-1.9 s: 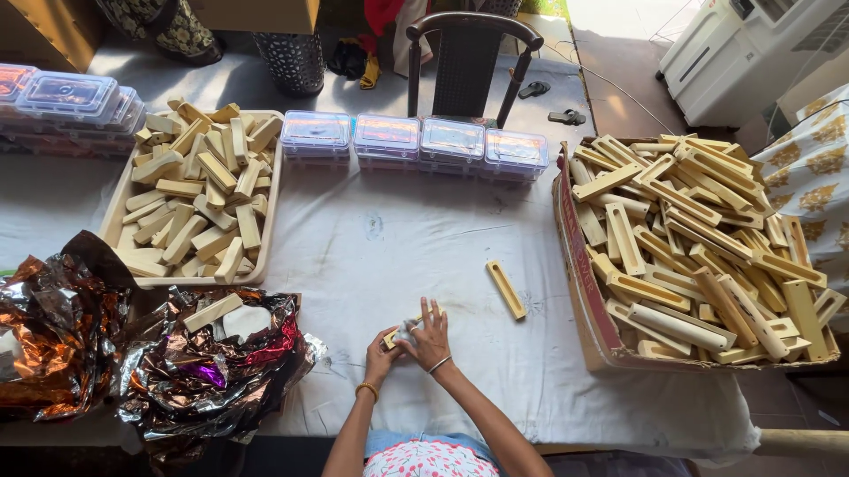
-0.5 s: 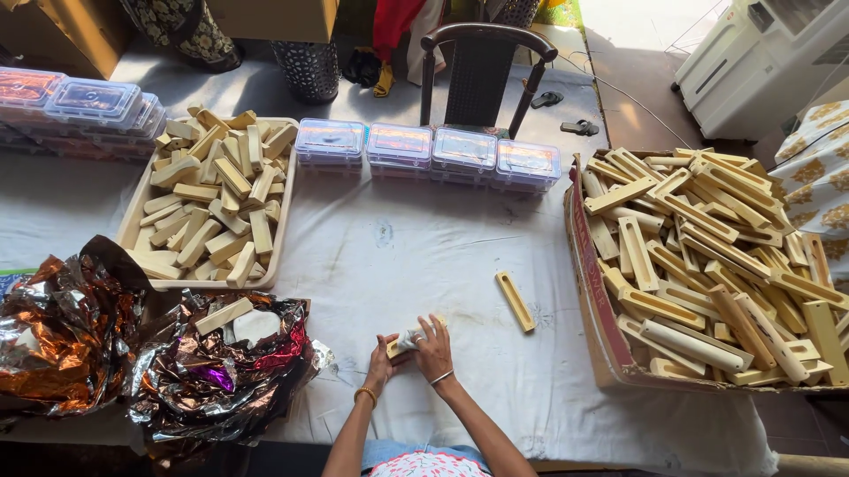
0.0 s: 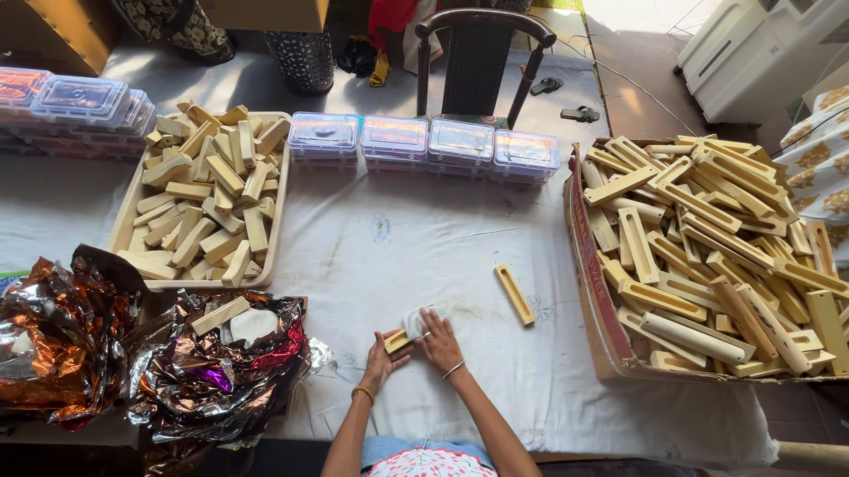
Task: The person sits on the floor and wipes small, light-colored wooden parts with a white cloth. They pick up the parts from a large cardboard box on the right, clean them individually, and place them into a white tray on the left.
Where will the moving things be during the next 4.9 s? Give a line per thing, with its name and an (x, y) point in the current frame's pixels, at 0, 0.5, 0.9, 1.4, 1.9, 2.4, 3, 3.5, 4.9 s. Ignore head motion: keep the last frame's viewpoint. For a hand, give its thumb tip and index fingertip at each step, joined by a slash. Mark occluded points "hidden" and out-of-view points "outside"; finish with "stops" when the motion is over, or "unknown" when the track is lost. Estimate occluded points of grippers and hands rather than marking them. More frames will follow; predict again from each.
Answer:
slotted wooden block: (410, 333) (412, 328) (408, 332) (414, 329) (415, 330) (420, 329) (415, 330) (429, 332) (418, 336)
white wiping cloth: (417, 325) (386, 342) (431, 314) (398, 338) (423, 318) (415, 323) (414, 324) (433, 327) (424, 331)
left hand: (375, 328)/(399, 327) (374, 329)/(386, 331) (376, 330)/(396, 328) (373, 331)/(388, 330) (393, 333)/(400, 330) (406, 337)/(396, 313) (420, 330)/(399, 299) (425, 331)/(432, 304) (411, 328)/(416, 305)
right hand: (416, 341)/(416, 318) (388, 359)/(377, 337) (432, 331)/(420, 314) (395, 362)/(382, 339) (405, 348)/(419, 307) (399, 357)/(403, 321) (417, 328)/(416, 316) (433, 329)/(431, 314) (426, 331)/(422, 323)

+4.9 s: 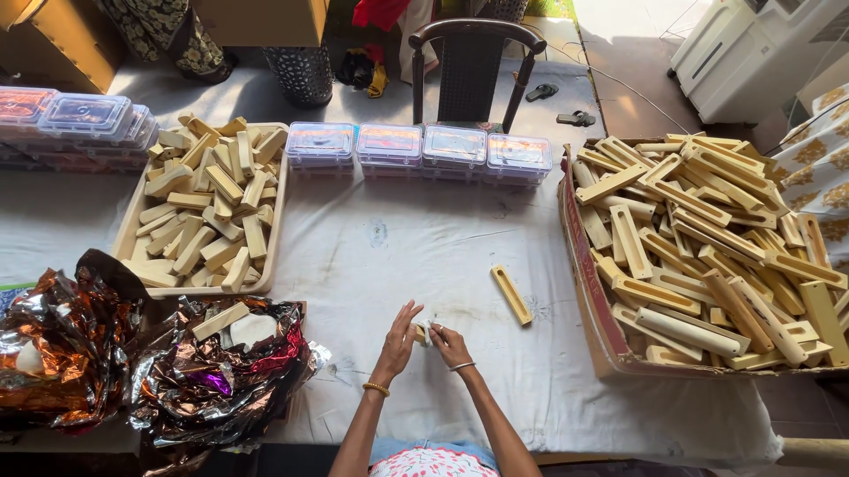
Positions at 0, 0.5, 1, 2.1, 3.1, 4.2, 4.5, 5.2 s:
slotted wooden block: (421, 335) (417, 336) (413, 335) (403, 326) (405, 344) (395, 325) (402, 329) (394, 321)
white wiping cloth: (427, 331) (425, 335) (430, 336) (411, 326) (409, 340) (416, 334) (431, 324) (426, 333)
left hand: (414, 326)/(418, 303) (416, 333)/(420, 303) (407, 320)/(400, 316) (403, 321)/(400, 309) (401, 319)/(400, 311) (370, 311)/(367, 300) (385, 322)/(394, 322) (412, 324)/(403, 313)
right hand: (429, 330)/(425, 323) (427, 328)/(424, 323) (424, 342)/(424, 329) (413, 335)/(412, 322) (412, 336)/(412, 318) (419, 330)/(415, 320) (438, 321)/(434, 316) (434, 319)/(423, 334)

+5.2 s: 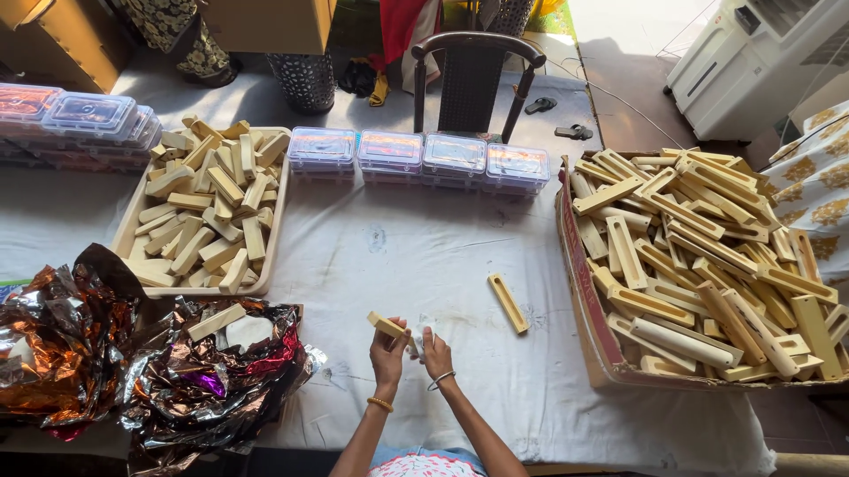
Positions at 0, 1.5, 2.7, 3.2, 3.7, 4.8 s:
slotted wooden block: (389, 327) (420, 350) (437, 349) (441, 356) (442, 354) (435, 360)
white wiping cloth: (419, 341) (435, 332) (454, 341) (465, 343) (451, 345) (462, 343)
left hand: (406, 330)/(397, 319) (423, 366)/(422, 350) (421, 359)/(421, 382) (424, 367)/(420, 386) (425, 357)/(424, 388) (425, 377)/(417, 383)
right hand: (428, 326)/(417, 341) (445, 325)/(437, 318) (460, 317)/(452, 321) (466, 315)/(464, 327) (458, 316)/(453, 329) (457, 320)/(459, 330)

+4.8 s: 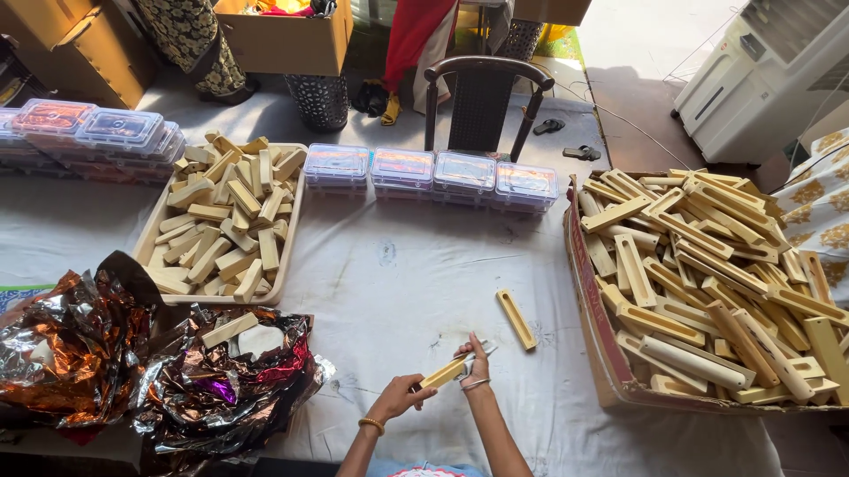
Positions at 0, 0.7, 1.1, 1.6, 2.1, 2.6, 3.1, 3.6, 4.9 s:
slotted wooden block: (447, 372) (440, 383) (420, 354) (421, 364) (433, 363) (425, 357) (427, 350) (425, 347) (432, 353)
white wiping cloth: (475, 356) (460, 371) (425, 374) (425, 371) (467, 353) (440, 343) (444, 338) (406, 368) (433, 368)
left hand: (437, 389)/(429, 395) (427, 408)/(418, 385) (407, 362)/(381, 329) (416, 359)/(417, 341) (409, 358)/(403, 359) (412, 360)/(419, 365) (404, 358)/(414, 364) (383, 353)/(407, 359) (414, 382)/(399, 356)
right hand: (470, 333)/(472, 342) (459, 339)/(462, 353) (405, 377)/(414, 380) (407, 379)/(415, 373) (466, 337)/(458, 350) (441, 350)/(437, 327) (436, 346)/(438, 339) (407, 369)/(396, 351) (410, 370)/(405, 356)

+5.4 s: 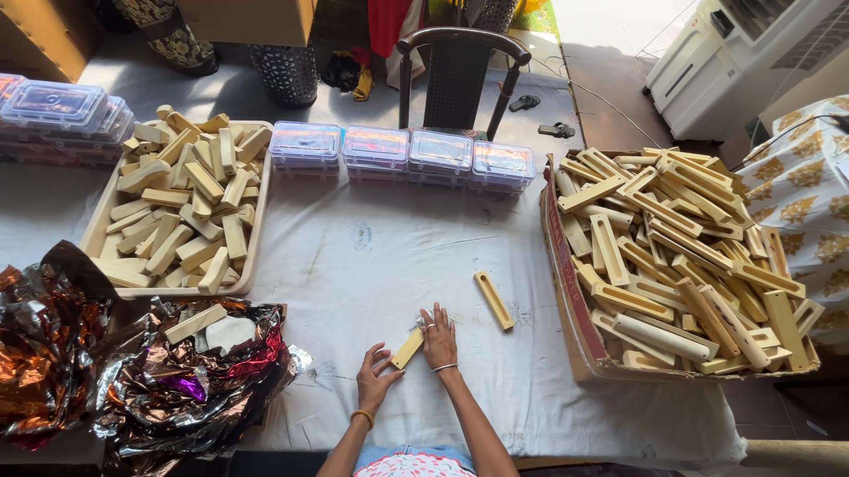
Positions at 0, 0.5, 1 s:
slotted wooden block: (411, 344) (384, 326) (348, 320)
white wiping cloth: (426, 326) (488, 324) (485, 329)
slotted wooden block: (494, 299) (493, 304) (462, 315)
left hand: (403, 373)/(385, 343) (362, 351)/(363, 346) (345, 349)/(325, 337)
right hand: (423, 326)/(422, 307) (479, 315)/(495, 300) (475, 325)/(486, 312)

